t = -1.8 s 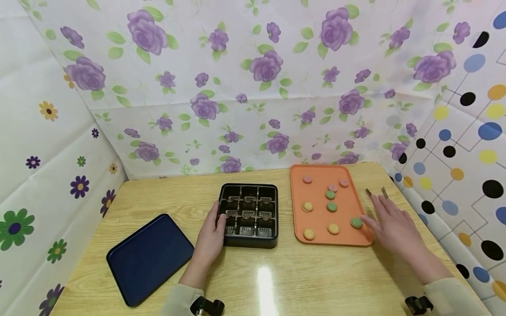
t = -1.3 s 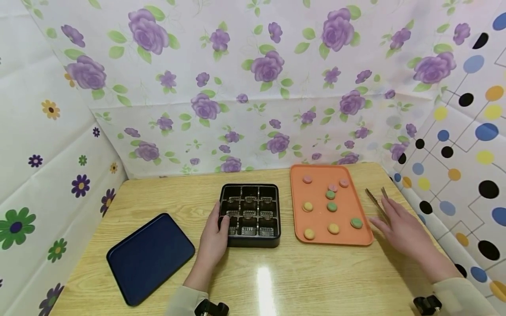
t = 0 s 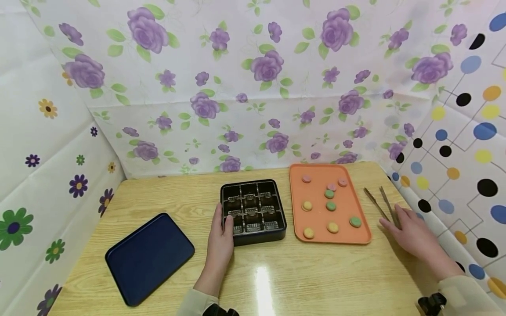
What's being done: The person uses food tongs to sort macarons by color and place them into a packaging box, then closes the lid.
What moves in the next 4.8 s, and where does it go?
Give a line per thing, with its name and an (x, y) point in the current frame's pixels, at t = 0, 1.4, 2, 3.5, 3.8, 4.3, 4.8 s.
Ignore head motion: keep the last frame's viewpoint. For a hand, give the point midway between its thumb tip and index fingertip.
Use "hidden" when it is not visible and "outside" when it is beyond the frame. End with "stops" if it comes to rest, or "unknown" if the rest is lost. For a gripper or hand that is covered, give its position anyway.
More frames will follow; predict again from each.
metal food tongs: (386, 211) (383, 210) (389, 204) (354, 209) (349, 212) (338, 215) (332, 214)
right hand: (383, 209) (387, 216) (390, 216) (353, 214) (346, 219) (337, 220) (332, 219)

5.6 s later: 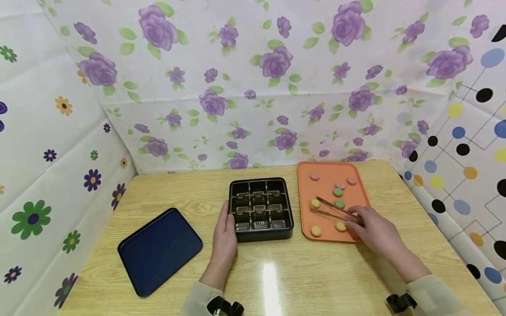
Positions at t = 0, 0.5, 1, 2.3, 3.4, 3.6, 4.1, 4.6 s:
metal food tongs: (338, 212) (337, 211) (338, 211) (339, 211) (339, 208) (338, 206) (338, 206) (325, 197)
yellow macaron: (315, 204) (315, 204) (315, 204) (316, 203) (316, 199) (314, 197) (314, 196) (300, 188)
right hand: (340, 218) (340, 218) (341, 216) (341, 215) (341, 211) (340, 210) (339, 208) (326, 201)

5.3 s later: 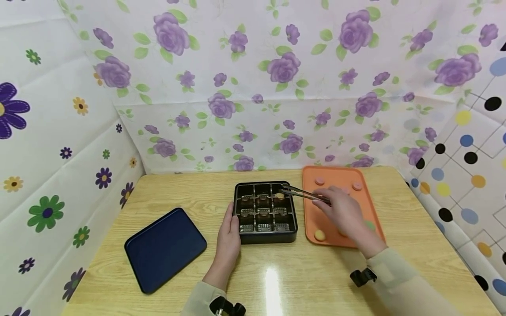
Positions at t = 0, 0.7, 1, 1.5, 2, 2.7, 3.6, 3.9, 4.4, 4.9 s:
metal food tongs: (305, 195) (310, 197) (318, 202) (329, 211) (337, 219) (349, 232) (350, 237) (349, 236) (348, 231) (349, 232)
right hand: (309, 198) (314, 202) (322, 206) (332, 214) (340, 221) (352, 233) stops

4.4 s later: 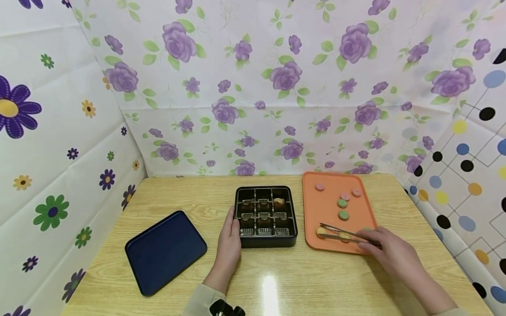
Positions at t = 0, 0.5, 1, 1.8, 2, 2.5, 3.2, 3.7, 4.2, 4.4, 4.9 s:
metal food tongs: (348, 236) (348, 237) (349, 237) (349, 236) (349, 236) (346, 229) (325, 215) (312, 211) (306, 211) stops
yellow macaron: (321, 232) (321, 230) (322, 230) (322, 229) (322, 228) (320, 220) (298, 208) (286, 205) (280, 207) (280, 207) (280, 214)
right hand: (350, 238) (351, 239) (351, 239) (351, 238) (351, 237) (347, 231) (328, 218) (315, 213) (309, 214) stops

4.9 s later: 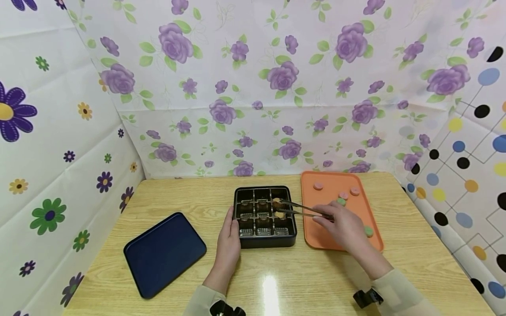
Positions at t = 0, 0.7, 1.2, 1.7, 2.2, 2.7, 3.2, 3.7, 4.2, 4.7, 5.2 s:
metal food tongs: (306, 211) (326, 217) (342, 220) (358, 228) (367, 235) (370, 240) (372, 244) (372, 244) (374, 244) (370, 238) (344, 226)
yellow macaron: (343, 235) (343, 235) (343, 235) (343, 235) (343, 235) (343, 235) (343, 235) (343, 234) (345, 233) (340, 228) (315, 218)
right hand: (309, 213) (329, 219) (343, 223) (358, 231) (368, 238) (372, 242) (373, 245) (373, 247) (374, 246) (370, 241) (345, 228)

